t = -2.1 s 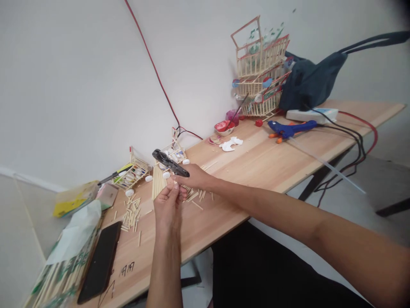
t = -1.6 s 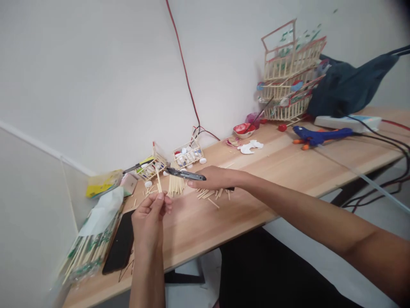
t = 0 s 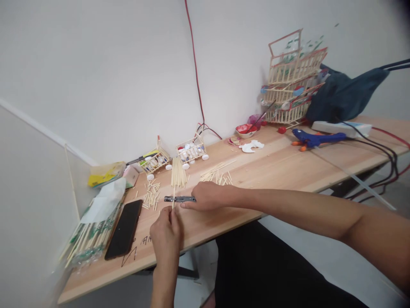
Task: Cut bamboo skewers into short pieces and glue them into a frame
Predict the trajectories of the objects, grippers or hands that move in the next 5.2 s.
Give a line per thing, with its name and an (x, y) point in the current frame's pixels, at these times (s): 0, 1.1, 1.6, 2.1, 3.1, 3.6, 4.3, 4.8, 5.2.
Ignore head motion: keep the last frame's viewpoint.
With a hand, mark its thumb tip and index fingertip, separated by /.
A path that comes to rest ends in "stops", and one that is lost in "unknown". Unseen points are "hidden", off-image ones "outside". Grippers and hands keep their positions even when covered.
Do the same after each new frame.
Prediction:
black cutting pliers: (184, 199) (182, 204) (201, 149) (211, 142) (203, 148) stops
short bamboo stick pieces: (174, 200) (168, 212) (188, 195) (198, 179) (191, 174) (188, 171) (197, 165) (199, 168) (198, 170)
left hand: (173, 211)/(175, 212) (169, 217)/(172, 223) (189, 199)/(190, 200) (201, 178)/(200, 180) (162, 178)/(158, 179) (188, 171)/(185, 168) (198, 167)/(195, 169) (201, 172)/(197, 170) (201, 174)/(197, 172)
right hand: (180, 210)/(198, 202) (180, 214)/(196, 204) (198, 148)/(199, 162) (205, 148)/(204, 157) (198, 161)/(201, 164) (195, 167)/(195, 166) (197, 164)/(197, 164) (197, 162)/(201, 166) (196, 165)/(200, 169)

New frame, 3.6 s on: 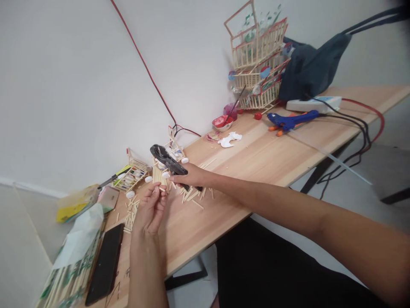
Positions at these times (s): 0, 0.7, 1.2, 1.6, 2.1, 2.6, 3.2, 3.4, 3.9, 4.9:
black cutting pliers: (172, 163) (174, 159) (175, 158) (174, 160) (172, 163) (173, 161) (172, 162) (172, 163) (174, 166) (182, 146)
short bamboo stick pieces: (161, 187) (170, 178) (174, 181) (173, 182) (173, 185) (174, 184) (173, 185) (174, 185) (145, 199) (191, 217)
left hand: (162, 187)/(159, 183) (171, 180)/(169, 183) (175, 186)/(172, 183) (177, 187)/(173, 185) (175, 188)/(174, 187) (177, 188)/(175, 187) (177, 189)/(175, 187) (176, 188)/(176, 188) (148, 207)/(149, 208) (168, 186)/(169, 187)
right hand: (170, 180)/(171, 178) (170, 176)/(172, 176) (170, 174)/(176, 177) (170, 177)/(176, 180) (170, 180)/(172, 179) (168, 178)/(173, 180) (167, 180)/(174, 180) (168, 182)/(174, 181) (179, 179)/(182, 178) (185, 155)/(186, 158)

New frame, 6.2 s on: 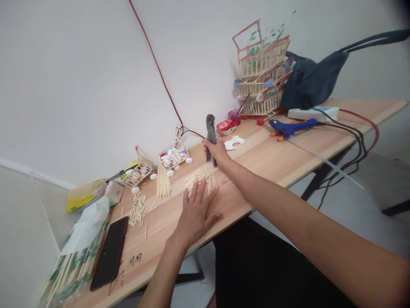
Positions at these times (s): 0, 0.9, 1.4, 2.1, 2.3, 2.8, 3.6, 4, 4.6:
black cutting pliers: (211, 134) (215, 133) (216, 132) (213, 134) (212, 134) (211, 135) (205, 136) (190, 145) (178, 167)
long bamboo skewer: hidden hidden hidden hidden hidden hidden (133, 184) (167, 180) (163, 176)
left hand: (219, 215)/(218, 190) (215, 185)/(219, 179) (195, 178)/(199, 173) (161, 188)/(162, 188) (162, 188)/(162, 189) (162, 190)/(163, 191) (126, 182)/(131, 185) (155, 175)/(156, 176) (165, 175)/(163, 174)
right hand: (204, 141)/(204, 142) (207, 139)/(206, 141) (207, 138)/(206, 138) (205, 140)/(204, 141) (204, 141)/(204, 141) (203, 142)/(203, 144) (199, 145)/(198, 145) (186, 156)/(188, 160) (180, 178)/(183, 178)

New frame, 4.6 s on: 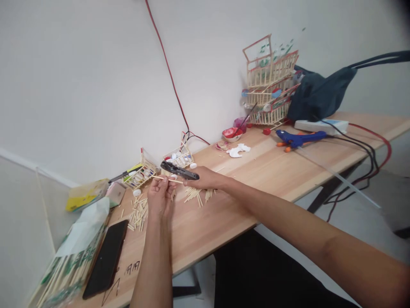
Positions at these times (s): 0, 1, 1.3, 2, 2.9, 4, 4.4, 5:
black cutting pliers: (183, 172) (215, 138) (213, 139) (210, 141) (209, 141) (207, 141) (187, 163) (181, 176)
long bamboo skewer: (168, 180) (175, 146) (182, 147) (183, 142) (184, 143) (184, 145) (159, 170) (160, 181)
left hand: (170, 179)/(167, 177) (183, 150)/(181, 149) (187, 150)/(187, 150) (187, 147)/(186, 147) (188, 147)/(185, 147) (185, 144)/(182, 144) (164, 171)/(161, 169) (162, 181)/(161, 180)
right hand: (184, 183)/(187, 184) (207, 145)/(206, 146) (205, 146)/(204, 147) (203, 149)/(201, 150) (202, 149)/(199, 151) (199, 149)/(199, 154) (185, 171)/(190, 174) (176, 185)/(184, 183)

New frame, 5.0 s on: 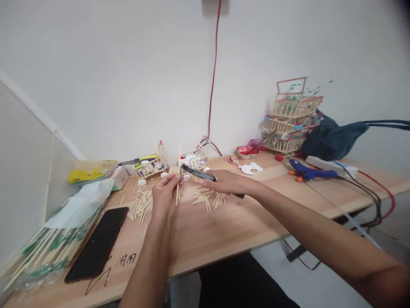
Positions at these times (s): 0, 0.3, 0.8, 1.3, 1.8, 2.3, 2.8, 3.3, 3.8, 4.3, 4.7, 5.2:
black cutting pliers: (201, 175) (205, 178) (197, 180) (199, 179) (199, 180) (199, 180) (199, 181) (204, 177) (211, 176) (206, 180) stops
long bamboo skewer: (179, 175) (183, 175) (185, 180) (189, 177) (189, 177) (190, 177) (190, 176) (192, 175) (200, 174) (198, 177) stops
left hand: (182, 175)/(179, 174) (187, 177)/(184, 177) (189, 180)/(187, 180) (189, 179)/(189, 180) (188, 179)/(191, 180) (187, 180)/(190, 179) (188, 180)/(191, 180) (169, 171)/(177, 176) (180, 171)/(186, 178) (196, 182)/(198, 184) stops
right hand: (197, 182)/(200, 184) (200, 185)/(205, 188) (194, 187)/(208, 193) (195, 187)/(210, 194) (194, 186)/(211, 196) (195, 186)/(210, 196) (195, 187)/(208, 198) (201, 182)/(214, 193) (208, 181)/(221, 192) (205, 186)/(218, 197) stops

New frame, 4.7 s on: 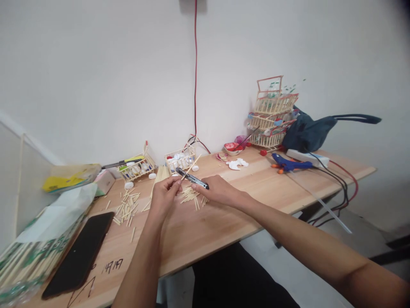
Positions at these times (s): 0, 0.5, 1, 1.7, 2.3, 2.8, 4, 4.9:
black cutting pliers: (193, 180) (193, 179) (194, 180) (198, 176) (197, 180) (197, 180) (199, 179) (205, 149)
left hand: (182, 181)/(184, 182) (182, 181)/(185, 181) (179, 177)/(182, 180) (170, 172)/(177, 175) (184, 182)/(186, 181) (184, 182)/(187, 180) (177, 176)/(182, 180) (180, 179)/(181, 181)
right hand: (192, 185)/(205, 195) (191, 185)/(204, 194) (192, 185)/(203, 194) (196, 181)/(205, 189) (195, 186)/(204, 193) (194, 186)/(203, 196) (197, 183)/(206, 195) (203, 155)/(216, 151)

